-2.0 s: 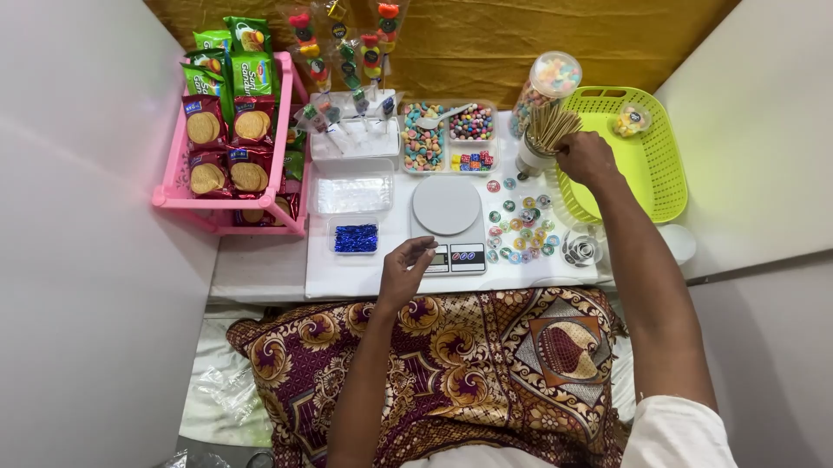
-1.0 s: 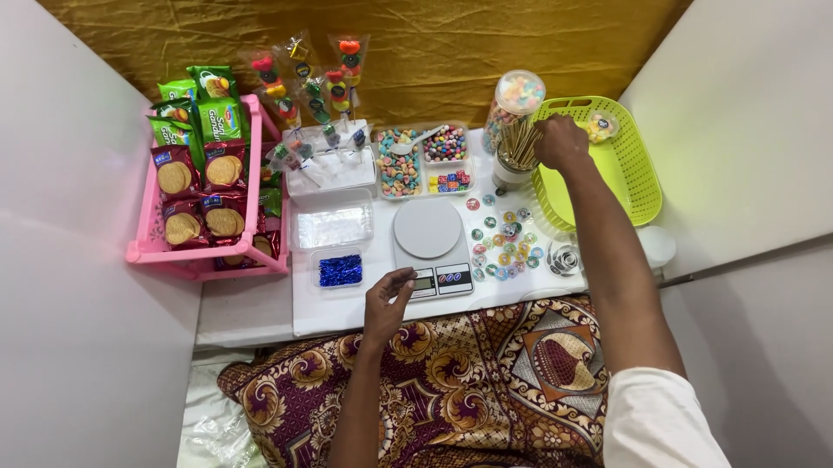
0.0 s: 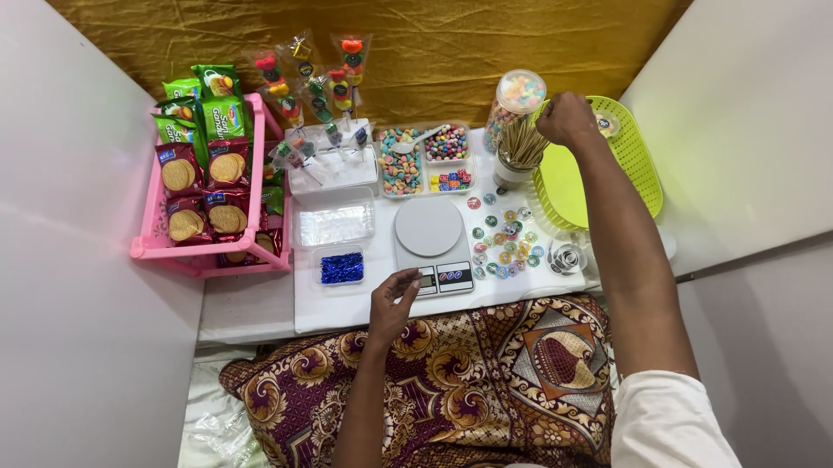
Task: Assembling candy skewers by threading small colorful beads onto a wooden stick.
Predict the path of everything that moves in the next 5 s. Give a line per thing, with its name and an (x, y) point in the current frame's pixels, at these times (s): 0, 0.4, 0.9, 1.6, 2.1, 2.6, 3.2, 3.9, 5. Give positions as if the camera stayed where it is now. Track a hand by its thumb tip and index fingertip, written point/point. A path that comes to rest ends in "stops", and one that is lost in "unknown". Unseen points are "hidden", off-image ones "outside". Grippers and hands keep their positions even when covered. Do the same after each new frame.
wooden skewer: (535, 117) (540, 124) (538, 127) (549, 122) (539, 120) (494, 154) (480, 178) (474, 175) (482, 170)
left hand: (418, 283)/(418, 270) (418, 284)/(418, 271) (417, 283)/(417, 270) (423, 289)/(422, 276) (420, 254)/(419, 244) (422, 247)/(421, 240) (442, 209)/(441, 199) (459, 187)/(462, 182) (471, 179)/(472, 175)
right hand: (550, 119)/(547, 126) (552, 133)/(560, 133) (557, 148)/(560, 135) (577, 132)/(575, 128) (570, 147)/(561, 141) (514, 174)/(506, 171) (495, 188)/(490, 192) (495, 193)/(489, 196) (503, 192)/(497, 194)

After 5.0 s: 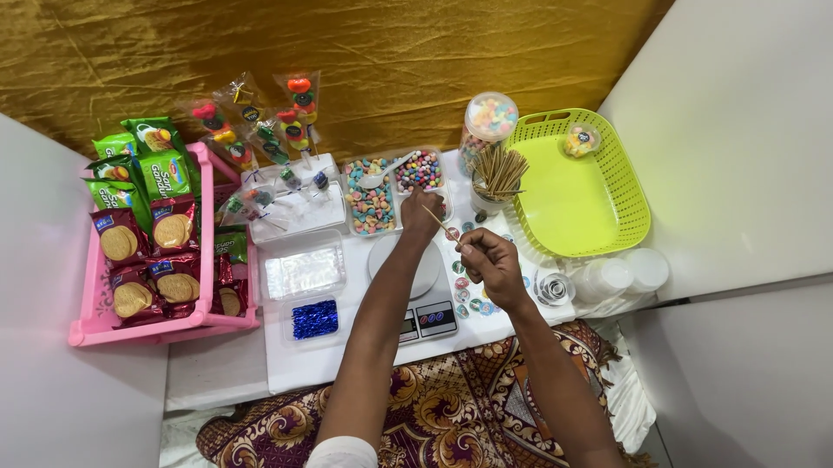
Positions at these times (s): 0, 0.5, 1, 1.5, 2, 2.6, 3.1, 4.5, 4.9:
wooden skewer: (441, 224) (440, 227) (437, 235) (434, 235) (423, 248) (403, 253) (400, 254) (396, 265) (399, 267)
red cube bead: hidden hidden (419, 219) (410, 225) (378, 221) (368, 227) (369, 231) (376, 245) (385, 253)
left hand: (441, 207)/(441, 202) (436, 209)/(440, 205) (425, 220)/(426, 211) (413, 229)/(407, 219) (373, 227)/(370, 221) (363, 231)/(363, 223) (364, 234)/(362, 228) (374, 246)/(371, 245) (385, 254)/(382, 253)
right hand: (467, 246)/(460, 248) (465, 250)/(457, 253) (456, 253)/(448, 256) (455, 258)/(441, 260) (443, 268)/(430, 270) (428, 275)/(417, 278) (424, 276)/(415, 278) (414, 279)/(404, 280) (416, 279)/(407, 282)

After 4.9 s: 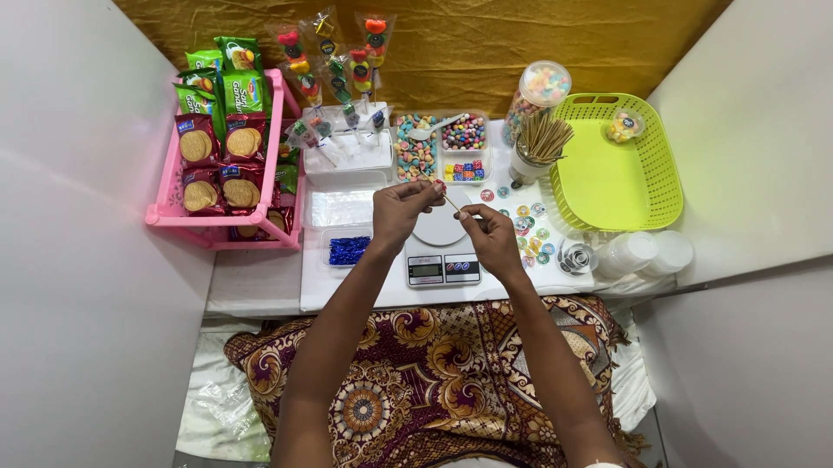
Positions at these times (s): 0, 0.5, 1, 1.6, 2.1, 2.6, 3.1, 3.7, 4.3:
red cube bead: (439, 189) (441, 193) (443, 196) (447, 199) (450, 200) (455, 202) (461, 200) stops
left hand: (440, 188)/(435, 190) (442, 193)/(436, 194) (444, 196)/(437, 197) (449, 200)/(443, 201) (453, 202)/(445, 202) (462, 204)/(458, 204) (454, 218)/(458, 201) (454, 176)/(455, 168) (477, 172)/(475, 168)
right hand: (464, 215)/(455, 217) (458, 212)/(452, 219) (457, 212)/(451, 224) (454, 209)/(465, 240) (459, 210)/(466, 241) (463, 209)/(469, 241) (467, 206)/(473, 239) (467, 200)/(475, 236) (470, 198)/(481, 233)

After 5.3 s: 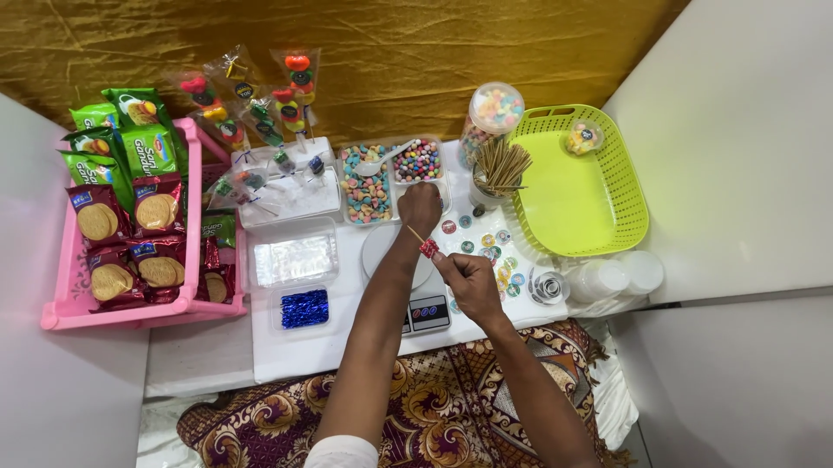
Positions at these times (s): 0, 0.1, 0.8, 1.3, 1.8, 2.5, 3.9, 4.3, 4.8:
wooden skewer: (424, 242) (426, 242) (437, 241) (436, 241) (437, 242) (428, 257) (410, 277) stops
red cube bead: (428, 248) (431, 247) (440, 246) (440, 246) (441, 249) (433, 263) (415, 281) stops
red cube bead: hidden hidden hidden hidden (440, 189) (393, 216) (391, 255) stops
left hand: (437, 198)/(433, 199) (438, 198)/(432, 197) (443, 196)/(430, 196) (444, 196)/(434, 197) (448, 193)/(440, 189) (396, 217)/(391, 208) (389, 252)/(385, 251) (395, 252)/(389, 246) (396, 255)/(393, 248)
right hand: (437, 253)/(450, 291) (438, 251)/(452, 291) (447, 251)/(462, 291) (448, 252)/(462, 290) (448, 254)/(461, 293) (442, 269)/(453, 309) (424, 289)/(437, 326) (428, 287)/(440, 322) (426, 287)/(419, 303)

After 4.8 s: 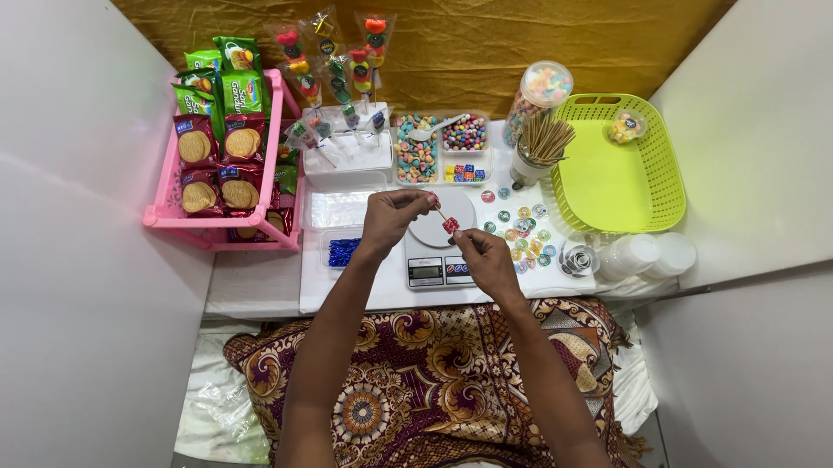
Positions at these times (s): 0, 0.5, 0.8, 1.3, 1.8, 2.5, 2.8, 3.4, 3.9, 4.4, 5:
wooden skewer: (446, 221) (449, 219) (450, 221) (449, 220) (451, 221) (460, 221) (463, 213) (463, 206) (472, 203) stops
red cube bead: (450, 225) (453, 224) (451, 222) (450, 222) (452, 222) (461, 222) (465, 215) (466, 209) (476, 207) stops
red cube bead: (432, 202) (432, 199) (438, 207) (441, 209) (444, 212) (455, 213) (458, 209) (458, 201) (469, 197) stops
left hand: (434, 200)/(432, 196) (433, 200)/(431, 198) (439, 207)/(435, 204) (443, 212)/(439, 210) (447, 213)/(441, 212) (459, 215)/(454, 213) (455, 213)/(451, 209) (440, 178)/(441, 170) (452, 173)/(447, 168) (454, 171)/(451, 167) (467, 173)/(460, 168)
right hand: (458, 233)/(449, 248) (463, 232)/(454, 234) (463, 231)/(453, 232) (461, 233)/(452, 231) (462, 231)/(452, 236) (467, 228)/(462, 253) (471, 220)/(468, 253) (470, 215)/(470, 245) (480, 212)/(478, 240) (488, 208)/(486, 239) (485, 212)/(485, 241)

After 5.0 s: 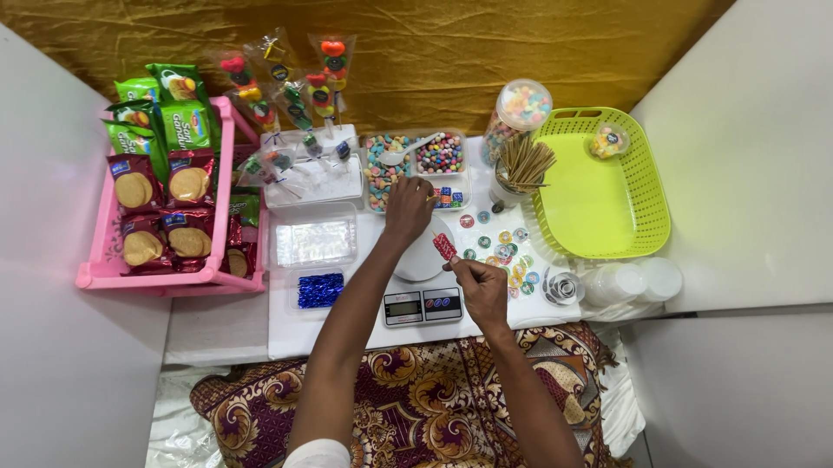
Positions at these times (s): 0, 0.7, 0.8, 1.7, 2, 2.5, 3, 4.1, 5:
wooden skewer: (445, 247) (437, 254) (433, 256) (419, 272) stops
red cube bead: (449, 252) (440, 260) (437, 261) (422, 276) stops
red cube bead: (441, 242) (432, 248) (430, 250) (415, 266) stops
yellow cube bead: (431, 198) (413, 227) (412, 231) (400, 242) (403, 247) (407, 253) stops
left hand: (437, 199)/(429, 193) (408, 225)/(411, 220) (408, 231)/(410, 226) (395, 243)/(396, 242) (399, 246)/(398, 246) (407, 256)/(404, 252) (406, 258)/(403, 256) (412, 268)/(409, 261) (409, 265)/(408, 260)
right hand: (453, 258)/(454, 291) (445, 267)/(434, 281) (443, 269)/(432, 282) (429, 285)/(421, 297) (428, 286)/(422, 303) (431, 285)/(422, 288) (433, 287)/(424, 283) (428, 287)/(418, 289) (429, 286)/(419, 288)

